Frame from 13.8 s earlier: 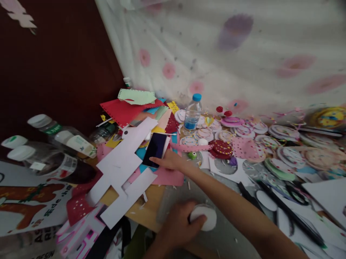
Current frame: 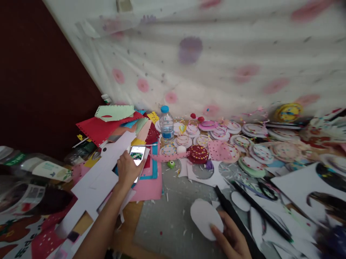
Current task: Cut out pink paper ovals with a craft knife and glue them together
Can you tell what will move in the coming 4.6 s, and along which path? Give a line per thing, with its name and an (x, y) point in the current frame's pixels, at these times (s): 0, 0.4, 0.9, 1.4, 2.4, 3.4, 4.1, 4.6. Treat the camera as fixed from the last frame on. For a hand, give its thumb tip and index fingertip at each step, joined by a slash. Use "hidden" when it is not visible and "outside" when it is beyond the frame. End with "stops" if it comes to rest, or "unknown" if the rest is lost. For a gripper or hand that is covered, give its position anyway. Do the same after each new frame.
pale pink layered paper oval: hidden (201, 233) (185, 213) (190, 213) (180, 191) (182, 193) (199, 224) (210, 227)
black craft knife: (236, 219) (236, 219) (236, 216) (241, 228) outside outside (256, 249) (258, 246)
left hand: (144, 158)/(131, 151) (196, 218)/(198, 221) (183, 214)/(183, 208) (189, 210)/(189, 205) (224, 232)/(224, 228) (185, 204)/(188, 182) outside/(211, 233) (209, 222)/(208, 216)

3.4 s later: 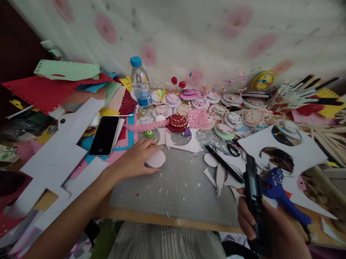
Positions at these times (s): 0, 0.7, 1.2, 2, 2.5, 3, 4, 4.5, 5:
pale pink layered paper oval: (155, 158) (168, 182) (178, 182) (170, 187) (165, 187) (163, 190) (159, 195) (160, 196) (169, 191)
black craft knife: (255, 201) (216, 193) (218, 191) (202, 188) (188, 209) (190, 204) (185, 214) (189, 207) (207, 191)
left hand: (159, 169)/(163, 149) (180, 210)/(180, 188) (178, 179)/(179, 175) (174, 187)/(175, 188) (165, 185)/(158, 210) (162, 187)/(154, 213) (155, 189)/(148, 219) (152, 196)/(154, 225) unknown
right hand: (260, 198)/(239, 193) (208, 194)/(206, 187) (208, 190)/(205, 189) (188, 194)/(189, 190) (188, 220)/(185, 206) (189, 211)/(189, 199) (187, 226)/(187, 211) (192, 211)/(191, 198) (198, 193)/(195, 193)

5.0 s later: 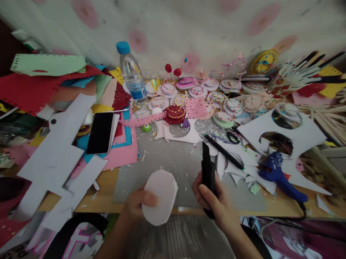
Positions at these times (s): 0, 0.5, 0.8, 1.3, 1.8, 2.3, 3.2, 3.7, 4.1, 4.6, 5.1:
pale pink layered paper oval: (170, 184) (179, 179) (177, 181) (173, 186) (173, 188) (165, 186) (165, 185) (165, 189) (165, 184) (165, 187) (164, 190)
black craft knife: (208, 180) (206, 176) (198, 180) (199, 183) (194, 189) (194, 189) (190, 200) (192, 199) (192, 203) stops
right hand: (199, 183)/(196, 183) (192, 179)/(196, 175) (184, 185)/(187, 177) (181, 187)/(187, 184) (183, 189)/(185, 186) (184, 185)/(184, 187) (191, 211)/(189, 195) (192, 212)/(191, 195) (193, 217)/(191, 199) (192, 214)/(191, 195) (189, 212)/(190, 193)

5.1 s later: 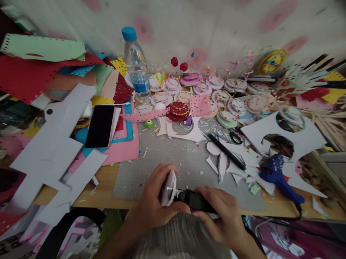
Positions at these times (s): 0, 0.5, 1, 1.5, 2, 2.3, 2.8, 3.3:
pale pink layered paper oval: (168, 189) (161, 179) (175, 180) (169, 172) (171, 172) (172, 174) (165, 173) (183, 180)
black craft knife: (195, 201) (211, 183) (204, 172) (189, 188) (191, 188) (195, 190) (205, 178) (204, 180)
left hand: (189, 210)/(179, 173) (170, 185)/(178, 169) (176, 178)/(178, 171) (166, 173)/(174, 164) (165, 175)/(176, 165) (166, 175)/(177, 166) (166, 169)/(166, 165) (165, 176)/(170, 175)
right hand: (193, 212)/(193, 192) (206, 186)/(201, 186) (187, 180)/(191, 177) (191, 196)/(188, 189) (193, 195)/(193, 189) (196, 196)/(195, 190) (203, 183)/(200, 188) (194, 179)/(191, 179)

